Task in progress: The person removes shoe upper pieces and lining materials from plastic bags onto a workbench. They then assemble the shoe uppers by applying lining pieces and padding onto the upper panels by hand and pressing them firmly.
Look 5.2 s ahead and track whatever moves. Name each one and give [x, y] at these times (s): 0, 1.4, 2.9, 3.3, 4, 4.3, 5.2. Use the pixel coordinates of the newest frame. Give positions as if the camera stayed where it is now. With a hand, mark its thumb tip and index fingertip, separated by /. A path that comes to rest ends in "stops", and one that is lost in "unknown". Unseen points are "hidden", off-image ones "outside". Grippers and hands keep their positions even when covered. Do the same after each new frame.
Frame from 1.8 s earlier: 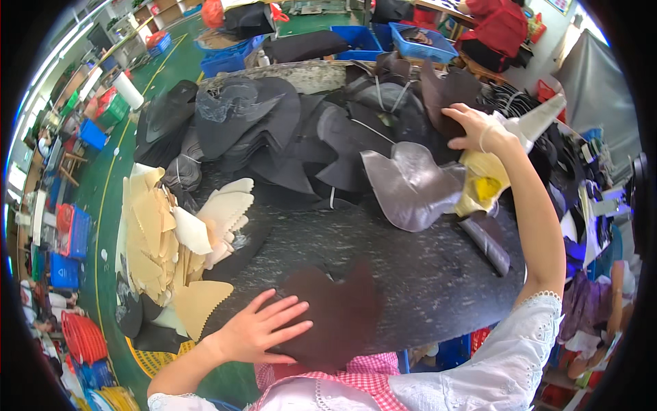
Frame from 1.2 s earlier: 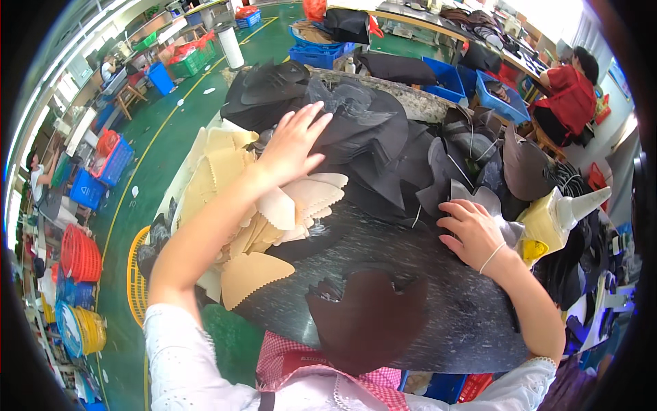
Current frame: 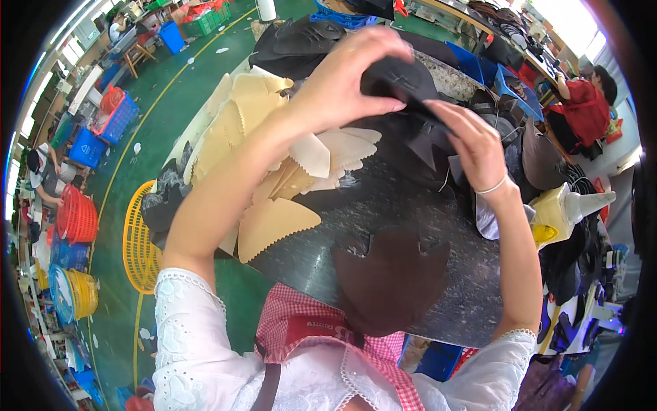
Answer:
black shoe upper panel: [400, 87] [406, 272] [406, 272] [408, 180] [393, 263] [371, 173] [409, 260]
serrated beige and white padding piece: [272, 224] [355, 301] [400, 298] [400, 300] [400, 303] [402, 307] [415, 323]
brown lining piece: hidden hidden hidden hidden [545, 203] [494, 290] [453, 298]
left hand: [389, 93]/[401, 53] [330, 388]/[329, 355] [359, 307]/[385, 289] [356, 186]/[364, 171] [357, 295]/[377, 280] [338, 162]/[349, 153] [421, 301]/[459, 282]
right hand: [451, 134]/[431, 102] [347, 364]/[353, 361] [421, 297]/[437, 301] [472, 270]/[482, 263] [556, 240]/[556, 228] [544, 268]/[540, 254] [435, 302]/[446, 293]

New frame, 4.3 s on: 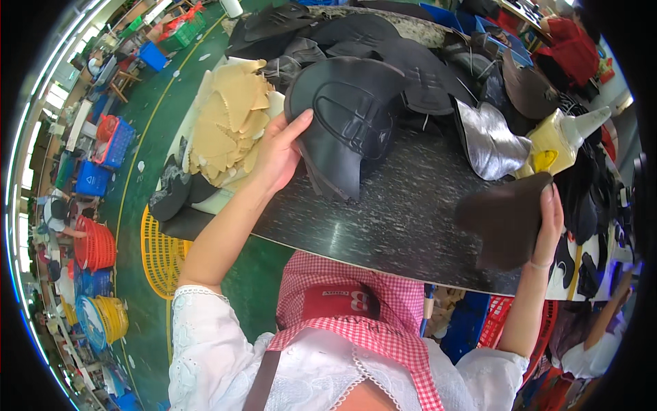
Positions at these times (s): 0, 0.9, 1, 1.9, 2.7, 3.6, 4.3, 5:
black shoe upper panel: [344, 118] [393, 188] stops
brown lining piece: [503, 221] [454, 226] [452, 226] [440, 225] [440, 213] [374, 201] [387, 279] [391, 231]
left hand: [307, 113]/[319, 104] [419, 234]/[453, 204] [429, 232]/[455, 202] [421, 209]/[431, 196] [410, 189]/[417, 148] [334, 151]/[358, 153] [289, 316]/[341, 238] [360, 203]/[386, 187]
right hand: [551, 187]/[543, 174] [435, 234]/[445, 222] [441, 231]/[447, 225] [432, 217]/[433, 211] [456, 218]/[460, 234] [537, 220]/[531, 215] [414, 261]/[375, 238] [435, 215]/[441, 186]

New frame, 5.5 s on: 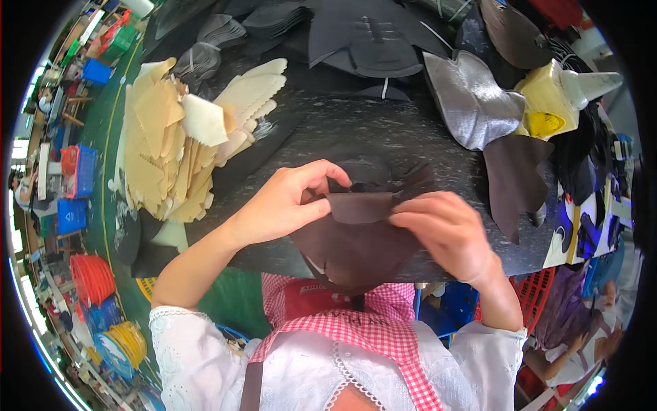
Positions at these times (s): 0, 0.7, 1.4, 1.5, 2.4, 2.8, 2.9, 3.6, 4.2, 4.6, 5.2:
brown lining piece: [357, 236] [360, 221] [356, 223] [357, 220] [359, 212] [370, 199] [369, 200] [363, 216] [346, 212] [346, 212] hidden
brown lining piece with silver backing: [515, 180] [515, 180] [515, 180] [515, 180] [515, 180] [515, 180] [515, 180] [515, 180] [515, 180] [515, 180] [448, 64]
silvery backing film: hidden hidden hidden hidden hidden hidden hidden hidden [560, 229] [556, 212] [556, 212]
black shoe upper panel: [127, 234] [127, 234] [127, 234] [127, 234] [127, 234] [127, 234] [127, 234] [127, 234] [136, 217] [125, 226] [341, 209]
left hand: [328, 212]/[343, 186] [286, 189]/[305, 155] [307, 266]/[314, 258] [310, 265]/[315, 258] [320, 276]/[344, 257] [346, 279]/[345, 265] [347, 277]/[344, 266] [193, 243]/[171, 210] [135, 242]/[134, 225] [101, 249]/[94, 238] [362, 271]/[380, 250]
right hand: [424, 222]/[411, 212] [420, 215]/[394, 198] [408, 265]/[389, 227] [403, 270]/[387, 229] [377, 290]/[375, 267] [370, 282]/[374, 262] [373, 281]/[376, 262] [378, 291]/[366, 255] [556, 240]/[566, 227] [521, 211]/[531, 188] [475, 89]/[468, 68]

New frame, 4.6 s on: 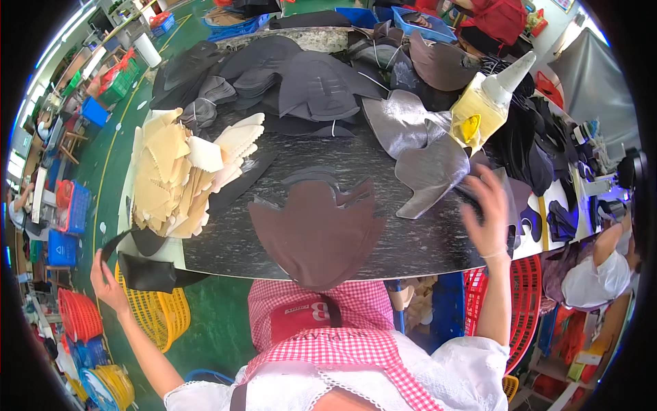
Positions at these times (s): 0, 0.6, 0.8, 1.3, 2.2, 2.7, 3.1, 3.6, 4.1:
brown lining piece with silver backing: [431, 175] [379, 101] [389, 88] stops
black shoe upper panel: [125, 245] [310, 223] [322, 217] stops
serrated beige and white padding piece: hidden hidden hidden hidden [292, 266] [263, 286] [320, 283] [316, 246] [328, 245]
left hand: [100, 261]/[95, 250] [331, 276]/[342, 253] [321, 279]/[327, 250] [152, 174]/[151, 168] [310, 337]/[281, 313] [237, 263]/[250, 254] [320, 299]/[317, 258] [293, 245]/[288, 220] [321, 296]/[331, 253]
right hand: [472, 209]/[474, 184] [400, 114]/[391, 100] [274, 397]/[229, 374] [339, 356]/[301, 344] [284, 323]/[295, 319] [375, 294]/[387, 298] [349, 286]/[353, 279] [358, 236]/[368, 233] [402, 101]/[410, 98]

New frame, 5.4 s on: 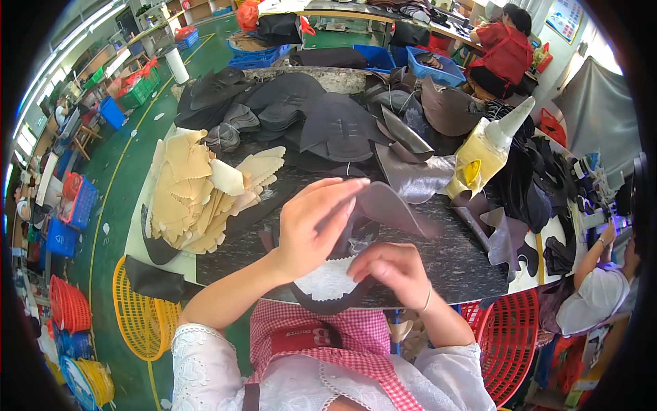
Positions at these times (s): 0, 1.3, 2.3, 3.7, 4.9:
brown lining piece: [385, 208] [356, 241] [348, 233] [319, 298] [308, 257]
left hand: [345, 207]/[360, 184] [342, 235]/[346, 185] [342, 205]/[344, 198] [289, 320]/[304, 286] [290, 243]/[292, 216]
right hand: [366, 269]/[358, 269] [355, 249]/[354, 240] [352, 242]/[360, 233] [372, 299]/[347, 283] [342, 276]/[327, 249]

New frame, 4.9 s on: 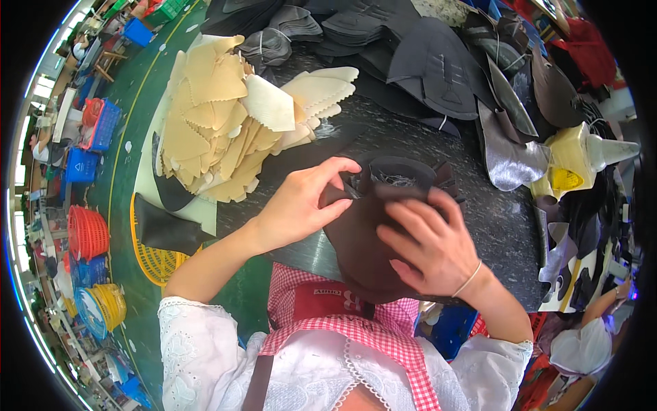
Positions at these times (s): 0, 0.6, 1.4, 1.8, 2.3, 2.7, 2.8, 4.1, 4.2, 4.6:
pile of beige padding pieces: [226, 118] [221, 118] [213, 120] [212, 69] [178, 65] [149, 85] [155, 68] [169, 162] stops
black shoe upper panel: hidden hidden hidden [188, 162] [188, 162] [188, 162] [174, 181] [397, 237] stops
serrated beige and white padding piece: hidden hidden hidden hidden [318, 78] [242, 149] [234, 142] [415, 151] [421, 150] [446, 143]
left hand: [346, 203]/[356, 170] [248, 165]/[210, 89] [236, 147]/[226, 94] [214, 82]/[218, 46] [135, 101]/[133, 68] [120, 149]/[112, 113] [127, 134]/[120, 96] [338, 272]/[365, 247] [343, 279]/[370, 248] [361, 283]/[383, 251]
right hand: [402, 260]/[394, 225] [306, 128]/[284, 83] [275, 132]/[252, 120] [235, 60]/[232, 34] [255, 136]/[244, 131] [226, 196]/[213, 185] [195, 180]/[179, 170] [459, 195]/[450, 173] [469, 186]/[467, 172] [469, 200]/[478, 198]

